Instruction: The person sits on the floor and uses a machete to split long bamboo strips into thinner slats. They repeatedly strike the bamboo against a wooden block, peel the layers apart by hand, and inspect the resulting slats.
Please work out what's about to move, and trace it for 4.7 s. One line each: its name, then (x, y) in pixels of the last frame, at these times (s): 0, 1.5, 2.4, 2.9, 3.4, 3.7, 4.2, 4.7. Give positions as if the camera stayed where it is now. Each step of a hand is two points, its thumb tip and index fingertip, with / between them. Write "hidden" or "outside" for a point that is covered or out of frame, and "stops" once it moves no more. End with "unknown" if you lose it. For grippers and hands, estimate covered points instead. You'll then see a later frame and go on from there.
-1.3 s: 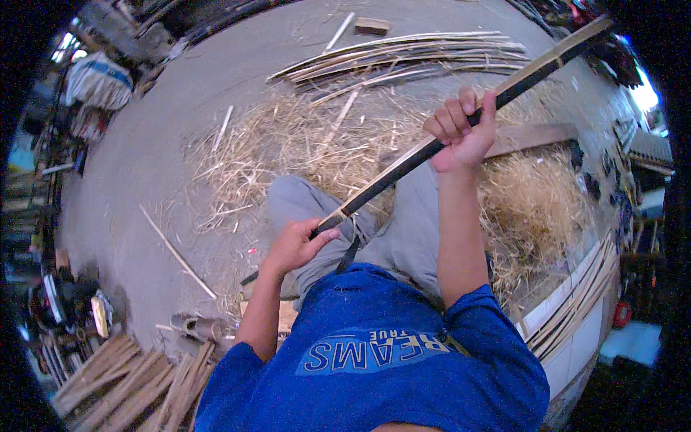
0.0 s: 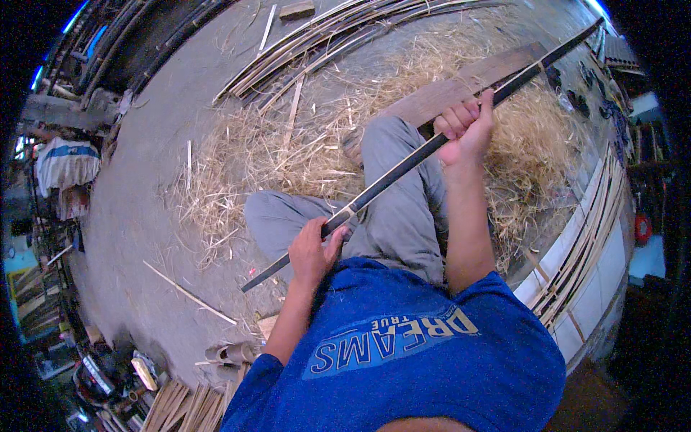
long split bamboo strip with dark skin: (423, 152) (419, 155) (414, 157) (410, 145) (410, 145) (423, 140) (423, 140) (414, 141)
left hand: (342, 229)/(327, 224) (342, 228)/(328, 212) (340, 238)/(333, 233) (377, 240)/(376, 236) (297, 223)/(305, 223) (303, 239)/(296, 229) (318, 242)/(304, 239) (324, 253)/(307, 255)
right hand: (494, 94)/(476, 118) (491, 94)/(477, 111) (483, 103)/(469, 118) (483, 99)/(466, 113) (492, 98)/(476, 112) (495, 98)/(481, 112) (498, 92)/(476, 97) (484, 89)/(465, 100)

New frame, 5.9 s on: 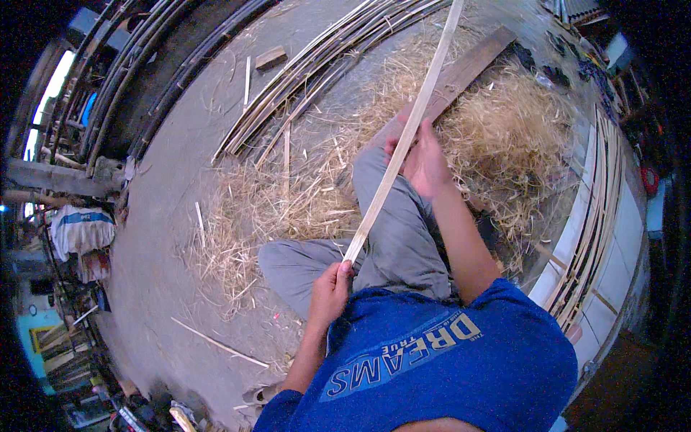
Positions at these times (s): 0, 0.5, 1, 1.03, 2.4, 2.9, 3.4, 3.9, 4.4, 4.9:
long split bamboo strip with dark skin: (397, 160) (391, 172) (377, 172) (378, 172) (377, 171) (371, 161) (386, 171) (397, 161) (429, 146) (428, 143)
left hand: (345, 264)/(350, 274) (352, 262)/(359, 274) (339, 266)/(339, 270) (340, 267)/(340, 271) (341, 264)/(344, 271) (334, 265)/(339, 276) (331, 276)/(333, 288) (354, 229)/(360, 237) (394, 209)/(387, 222) (396, 206)/(391, 220)
right hand: (430, 118)/(400, 117) (402, 138)/(388, 151) (368, 200)/(362, 189) (365, 204)/(361, 194) (382, 181)/(387, 180) (399, 176)/(397, 184) (409, 120)/(389, 125) (387, 159)/(376, 183) (502, 159)/(498, 160) (520, 169)/(518, 171)

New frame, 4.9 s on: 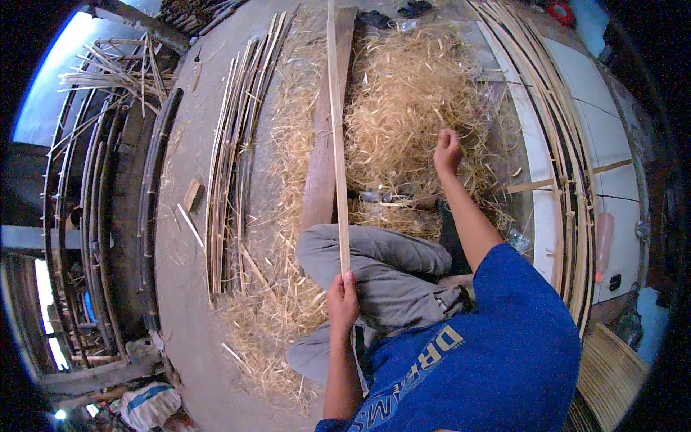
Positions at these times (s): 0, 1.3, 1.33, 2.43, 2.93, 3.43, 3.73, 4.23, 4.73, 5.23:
long split bamboo strip with dark skin: (341, 194) (367, 212) (365, 215) (352, 219) (347, 219) (352, 218) (346, 215) stops
flat bamboo shaving: (446, 130) (376, 269) (380, 275) (375, 271) (371, 276) (376, 276) (370, 275) (367, 277) (368, 268) (362, 274)
left hand: (351, 270)/(356, 282) (369, 270)/(374, 261) (368, 272)/(373, 262) (358, 269)/(369, 278) (356, 272)/(366, 282) (360, 270)/(369, 277) stops
right hand: (449, 130)/(449, 132) (367, 271)/(369, 258) (364, 274)/(365, 260) (383, 255)/(379, 252) (368, 261)/(363, 253) (373, 273)/(375, 266) (371, 287)/(366, 264) (371, 284)/(375, 284) (373, 261)/(381, 257) (363, 278)/(369, 273)

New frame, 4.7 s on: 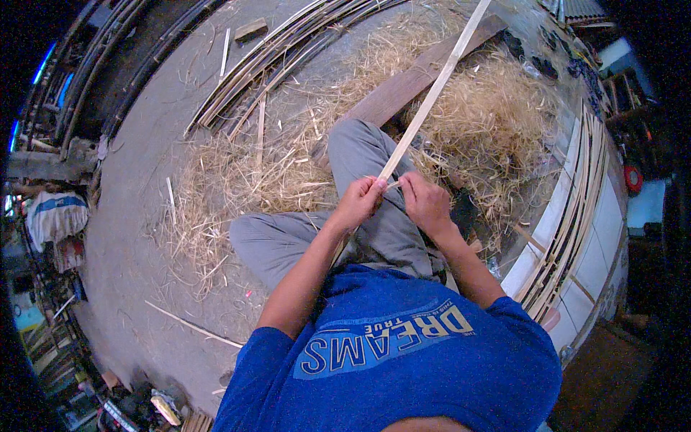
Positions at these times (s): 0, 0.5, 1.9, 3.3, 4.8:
long split bamboo strip with dark skin: (411, 131) (407, 131) (425, 117) (408, 134) (397, 131)
left hand: (383, 180)/(386, 193) (383, 180)/(384, 193) (393, 173)/(394, 173) (383, 184)/(381, 194) (373, 186)/(368, 198)
right hand: (404, 183)/(409, 185) (391, 188)/(394, 190) (488, 123)/(489, 109) (537, 172)/(535, 174) (571, 223)/(573, 220)

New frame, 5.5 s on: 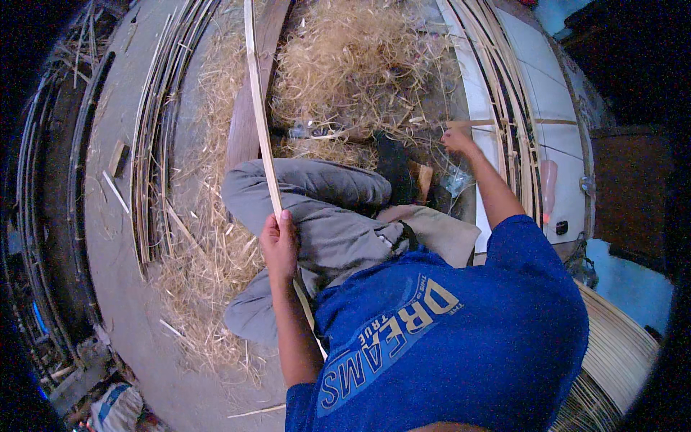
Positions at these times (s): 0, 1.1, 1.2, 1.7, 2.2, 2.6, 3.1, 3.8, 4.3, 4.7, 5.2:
long split bamboo strip with dark skin: (266, 151) (261, 152) (260, 151) (260, 152) (264, 159) (270, 154) (293, 143) (281, 157) (275, 150) (289, 131) (284, 134)
thin bamboo fiber strand: hidden hidden (442, 118) (438, 155) (423, 116) (393, 55) (336, 185) (326, 182) (294, 200) (303, 194) (311, 191)
left hand: (284, 212)/(290, 223) (282, 213)/(288, 224) (282, 213)/(289, 224) (284, 213)/(291, 223) (283, 212)/(294, 221) (285, 212)/(296, 217) (298, 200)/(300, 192) (294, 205)/(300, 199) (293, 206)/(294, 194) (301, 192)/(304, 188) (294, 186)/(309, 200)
right hand: (439, 133)/(442, 134) (462, 103)/(459, 109) (450, 126)/(451, 129) (447, 170)/(450, 167) (476, 67)/(472, 59) (411, 49)/(391, 55) (319, 197)/(316, 204) (306, 202)/(304, 201) (286, 212)/(293, 194) (286, 202)/(296, 196) (312, 187)/(314, 186)

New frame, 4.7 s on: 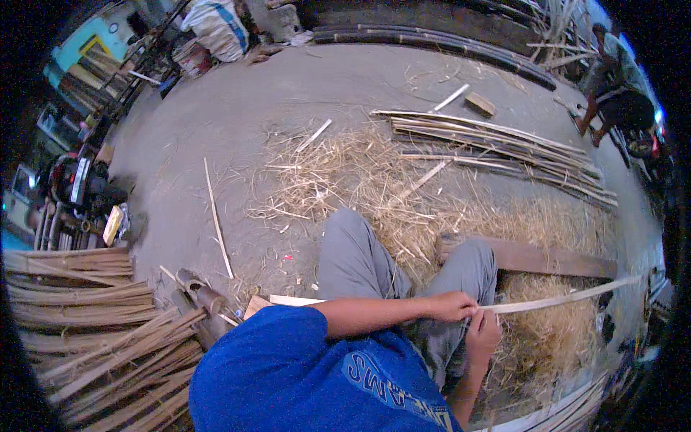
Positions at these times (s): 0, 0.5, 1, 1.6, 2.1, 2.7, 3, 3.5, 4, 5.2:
long split bamboo strip with dark skin: (518, 307) (517, 303) (499, 303) (503, 303) (506, 306) (500, 310) (503, 312) (504, 315) (500, 321) (493, 317)
thin bamboo fiber strand: (475, 316) (475, 322) (469, 316) (473, 312) (473, 311) (471, 318) (471, 316) (467, 321) (463, 324) (463, 318)
left hand: (473, 313)/(472, 313) (479, 308)/(463, 317) (473, 308)/(463, 313) (473, 309)/(461, 314) (473, 309)/(462, 316) (469, 314)/(462, 316) (474, 314)/(469, 315) (473, 317)/(468, 318) (472, 319)/(471, 319) (456, 320)/(462, 318)
right hand: (481, 309)/(479, 314) (483, 326)/(480, 326) (469, 325)/(474, 322) (478, 316)/(473, 320) (477, 318)/(473, 317) (473, 322)/(473, 323) (472, 322)/(463, 324) (469, 328)/(461, 329) (461, 328)/(456, 329) (469, 323)/(467, 317)

